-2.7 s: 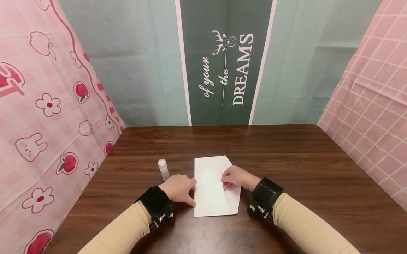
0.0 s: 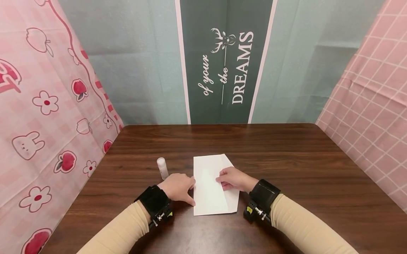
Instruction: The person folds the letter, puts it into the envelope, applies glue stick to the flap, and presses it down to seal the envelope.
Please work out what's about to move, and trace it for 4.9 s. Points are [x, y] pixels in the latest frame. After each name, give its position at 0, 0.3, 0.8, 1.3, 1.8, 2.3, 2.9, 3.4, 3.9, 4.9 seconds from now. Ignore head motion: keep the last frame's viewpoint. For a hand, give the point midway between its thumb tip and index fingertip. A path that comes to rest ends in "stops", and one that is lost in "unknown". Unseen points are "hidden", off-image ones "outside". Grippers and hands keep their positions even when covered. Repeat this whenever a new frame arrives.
white glue stick: [163, 169] [163, 169] [163, 169] [163, 169] [163, 169] [163, 169] [164, 171] [164, 172] [164, 171] [204, 172]
translucent glue stick cap: [162, 162] [162, 162] [162, 162] [162, 162] [162, 162] [162, 162] hidden hidden hidden [196, 168]
left hand: [196, 201] [196, 201] [199, 198] [202, 201] [203, 200] [204, 191] [186, 162] [170, 163] [168, 166] [204, 172]
right hand: [221, 183] [221, 183] [221, 181] [226, 180] [232, 181] [228, 186] [227, 186] [226, 185] [225, 185] [215, 176]

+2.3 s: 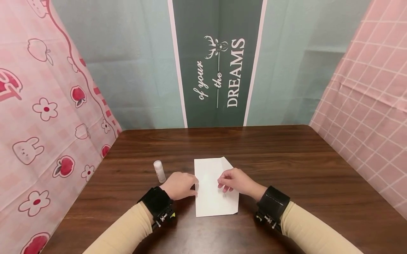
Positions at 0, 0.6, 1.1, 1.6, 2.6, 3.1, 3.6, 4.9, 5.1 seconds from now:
white glue stick: [160, 172] [160, 173] [161, 174] [161, 173] [199, 173] [208, 176] [208, 178] stops
translucent glue stick cap: [158, 165] hidden hidden hidden [191, 169] [200, 172] [199, 177] [178, 175] [173, 175]
left hand: [200, 192] [181, 164] [166, 165] [164, 168] [198, 173] [207, 177] [204, 180] [185, 178] [178, 176]
right hand: [223, 186] [222, 187] [220, 186] [220, 186] [209, 177] [211, 182] [212, 183] [214, 185] [214, 185]

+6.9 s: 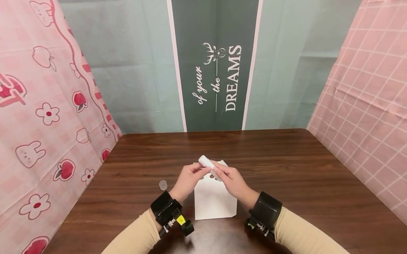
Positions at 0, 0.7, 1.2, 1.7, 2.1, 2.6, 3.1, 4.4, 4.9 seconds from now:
left hand: [215, 168] [208, 161] [208, 162] stops

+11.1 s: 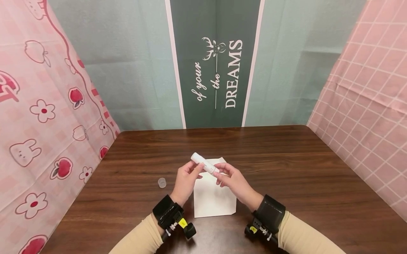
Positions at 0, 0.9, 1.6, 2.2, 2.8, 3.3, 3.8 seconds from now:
white glue stick: [205, 164] [208, 165] [215, 172] [218, 175] [223, 170] [220, 172] [217, 173]
left hand: [208, 164] [212, 169] [220, 179] [216, 188] [214, 193] stops
right hand: [217, 172] [222, 167] [217, 172] [219, 175] [226, 169] [221, 173] [218, 176]

